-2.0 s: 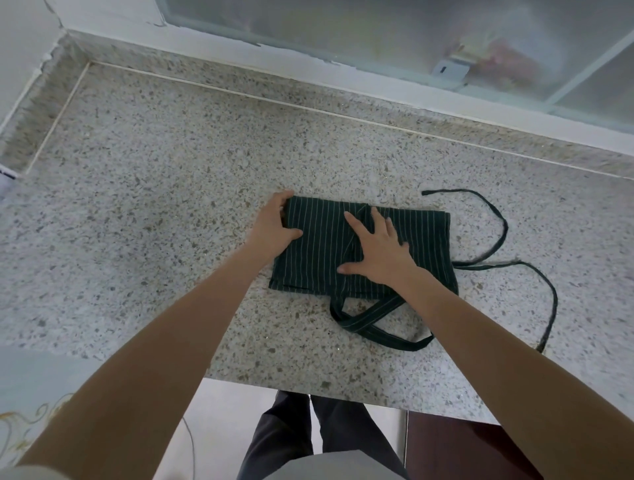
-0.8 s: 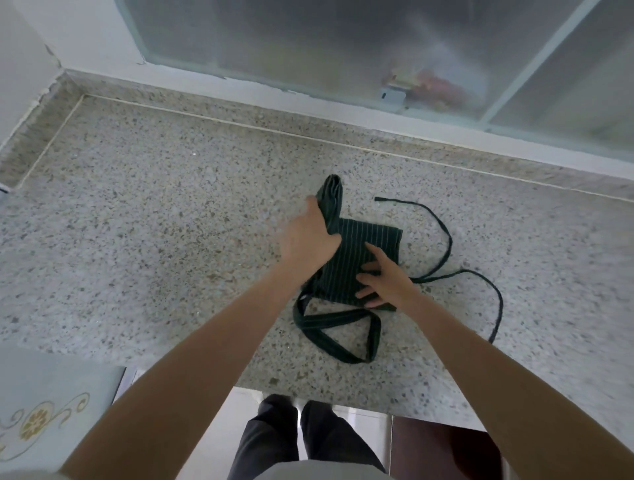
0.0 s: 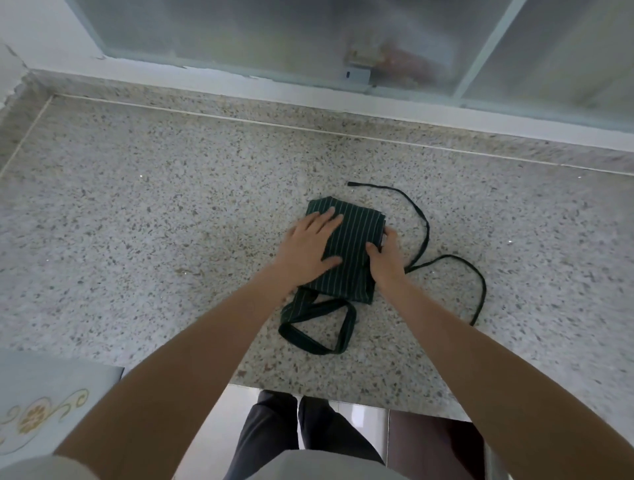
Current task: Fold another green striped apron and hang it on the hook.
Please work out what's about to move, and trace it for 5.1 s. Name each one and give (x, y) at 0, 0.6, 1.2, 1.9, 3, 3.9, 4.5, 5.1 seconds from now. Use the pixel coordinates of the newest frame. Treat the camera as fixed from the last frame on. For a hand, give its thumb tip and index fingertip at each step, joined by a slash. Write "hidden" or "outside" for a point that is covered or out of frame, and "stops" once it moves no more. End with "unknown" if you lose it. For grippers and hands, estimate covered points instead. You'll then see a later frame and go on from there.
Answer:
green striped apron: (345, 249) (346, 252) (342, 249) (347, 242) (347, 261) (340, 260) (337, 261) (358, 254)
left hand: (341, 254)/(340, 211) (356, 291)/(346, 222) (320, 234)/(315, 228) (317, 237)/(332, 216) (315, 261)/(320, 235) (318, 259)/(317, 229) (337, 242)/(314, 256) (339, 239)/(324, 214)
right hand: (370, 241)/(380, 227) (357, 286)/(372, 229) (366, 260)/(382, 229) (391, 209)/(380, 226) (371, 267)/(367, 243) (348, 275)/(345, 225) (354, 276)/(347, 237) (381, 237)/(371, 241)

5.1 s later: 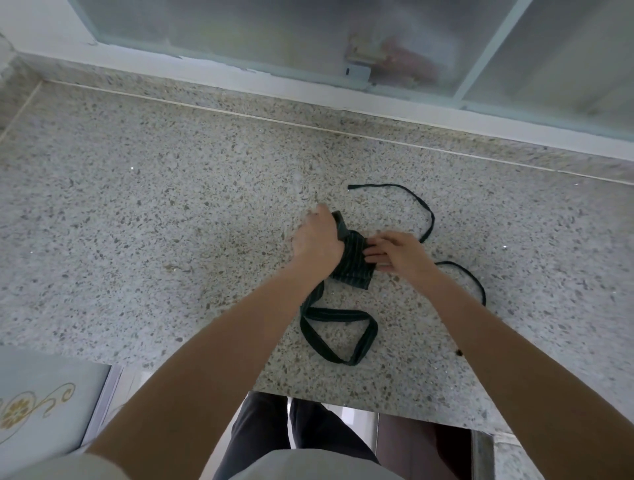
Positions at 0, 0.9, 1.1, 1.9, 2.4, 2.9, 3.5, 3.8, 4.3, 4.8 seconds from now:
green striped apron: (352, 255) (362, 242) (351, 216) (240, 44) outside outside outside outside outside outside
left hand: (334, 239)/(319, 214) (374, 238)/(351, 253) (363, 215)/(345, 222) (251, 53)/(256, 42) outside (202, 39)/outside outside outside outside outside
right hand: (376, 239)/(366, 242) (374, 222)/(360, 227) (363, 193)/(350, 198) (259, 28)/(273, 34) (263, 26)/(241, 42) outside outside outside outside outside

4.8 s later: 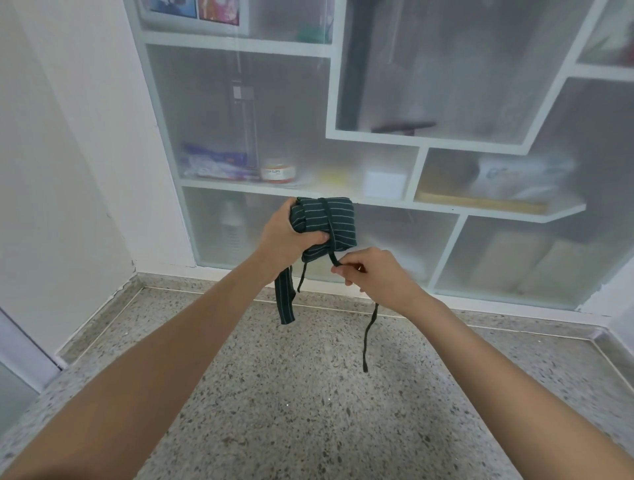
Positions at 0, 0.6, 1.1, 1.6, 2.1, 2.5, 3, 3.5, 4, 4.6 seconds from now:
green striped apron: (324, 227) (343, 262) (336, 233) (330, 234) (313, 240) (332, 253) (336, 249) (337, 235) (331, 236) (321, 235)
left hand: (328, 238)/(314, 208) (334, 277)/(346, 251) (331, 237)/(341, 229) (332, 236)/(333, 228) (317, 242)/(301, 224) (336, 260)/(321, 235) (346, 246)/(321, 231) (348, 236)/(323, 216) (337, 239)/(318, 217) (327, 234)/(310, 223)
right hand: (335, 265)/(334, 275) (347, 230)/(346, 226) (346, 255)/(342, 253) (341, 260)/(332, 265) (345, 265)/(340, 278) (347, 241)/(341, 238) (351, 233)/(352, 232) (358, 232)/(353, 227) (344, 251)/(345, 245) (331, 241)/(338, 215)

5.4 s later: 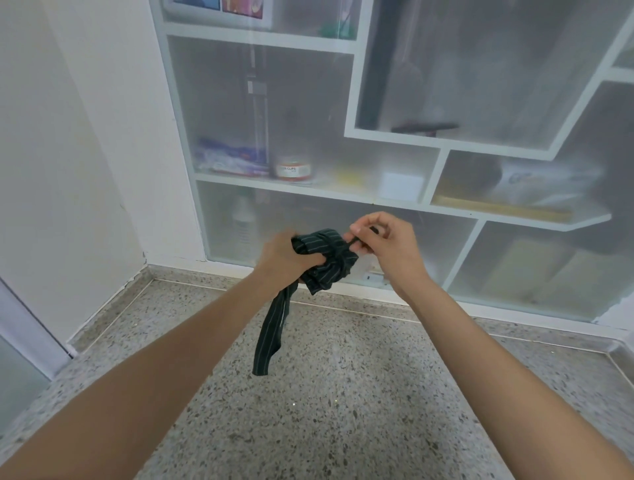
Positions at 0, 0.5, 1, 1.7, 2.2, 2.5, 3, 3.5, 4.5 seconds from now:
green striped apron: (326, 258) (338, 258) (327, 258) (335, 243) (339, 244) (334, 248) (347, 255) (382, 270) (391, 414)
left hand: (324, 257)/(314, 246) (342, 254)/(332, 245) (334, 253)/(325, 245) (337, 243)/(326, 221) (340, 243)/(332, 228) (338, 247)/(331, 236) (352, 255)/(343, 244) (384, 270)/(362, 248) (371, 302)/(363, 293)
right hand: (355, 228)/(356, 228) (356, 235)/(357, 235) (352, 241)/(341, 231) (345, 262)/(342, 252) (347, 243)/(344, 242) (340, 245)/(343, 242) (376, 229)/(373, 238) (407, 251)/(386, 255) (420, 319)/(410, 326)

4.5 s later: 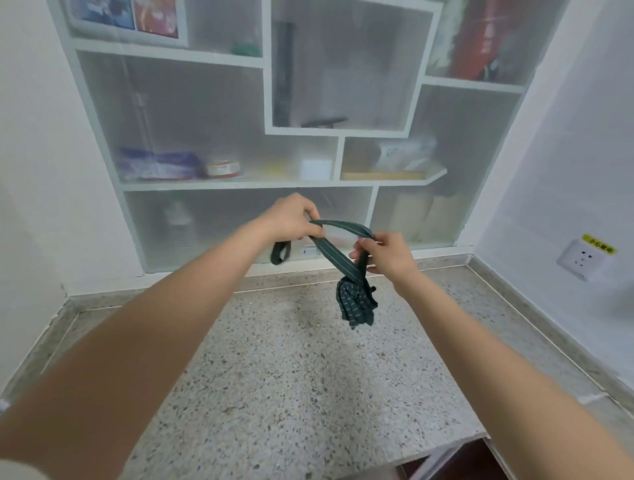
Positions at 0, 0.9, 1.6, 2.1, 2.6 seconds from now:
green striped apron: (357, 301) outside outside outside outside
left hand: (329, 235)/(322, 231) outside outside outside outside
right hand: (360, 240)/(354, 245) outside outside outside outside

